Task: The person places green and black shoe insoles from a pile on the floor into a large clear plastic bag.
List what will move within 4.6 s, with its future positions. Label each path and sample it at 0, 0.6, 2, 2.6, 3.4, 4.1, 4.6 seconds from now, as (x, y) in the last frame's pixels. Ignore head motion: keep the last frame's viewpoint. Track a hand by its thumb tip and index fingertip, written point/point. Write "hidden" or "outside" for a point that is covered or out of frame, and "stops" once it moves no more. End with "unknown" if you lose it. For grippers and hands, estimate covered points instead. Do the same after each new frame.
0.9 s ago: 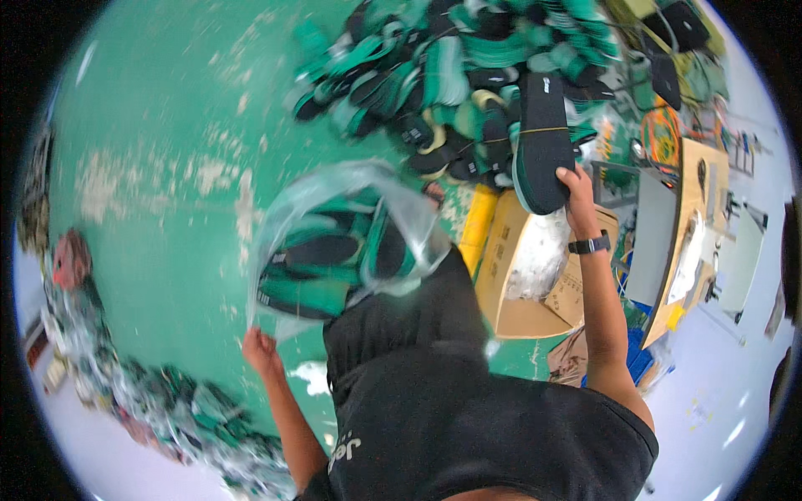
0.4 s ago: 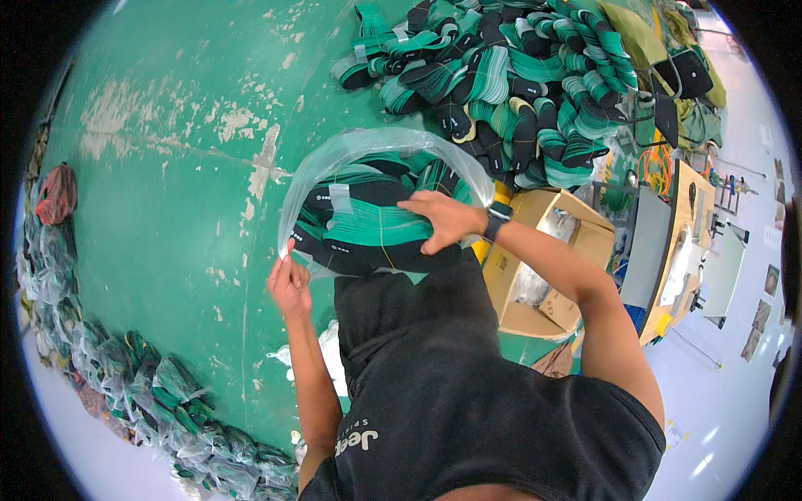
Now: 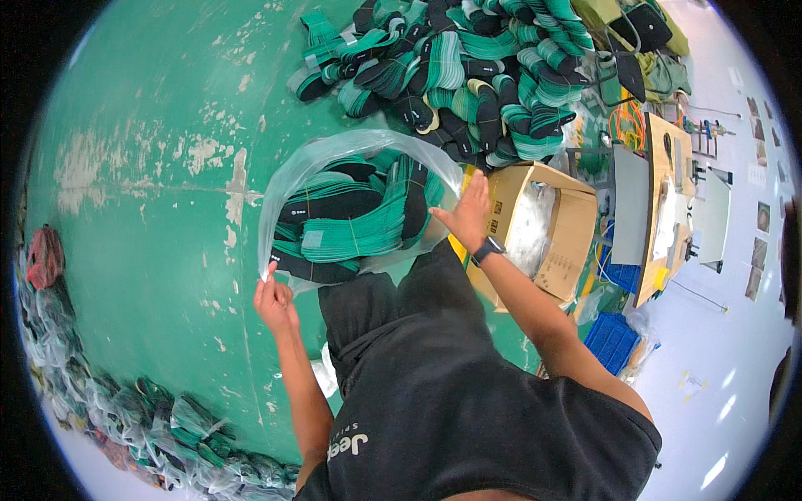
large clear plastic bag: (357, 209) (358, 215) (360, 162) (367, 154) (362, 160) (350, 174) (376, 168)
bundle of green and black insoles: (440, 63) (440, 63) (432, 64) (427, 70) (373, 153) (384, 166) (370, 153)
left hand: (267, 277)/(273, 263) (263, 293)/(268, 293) (305, 205)/(285, 185) (340, 165)/(341, 152) (335, 129)/(334, 129) (338, 120)/(333, 124) (345, 119)/(345, 117)
right hand: (436, 209)/(476, 173) (435, 218)/(433, 232) (419, 66)/(448, 55) (415, 77)/(441, 59) (402, 155)/(357, 137) (393, 154)/(370, 160) (383, 154)/(392, 145)

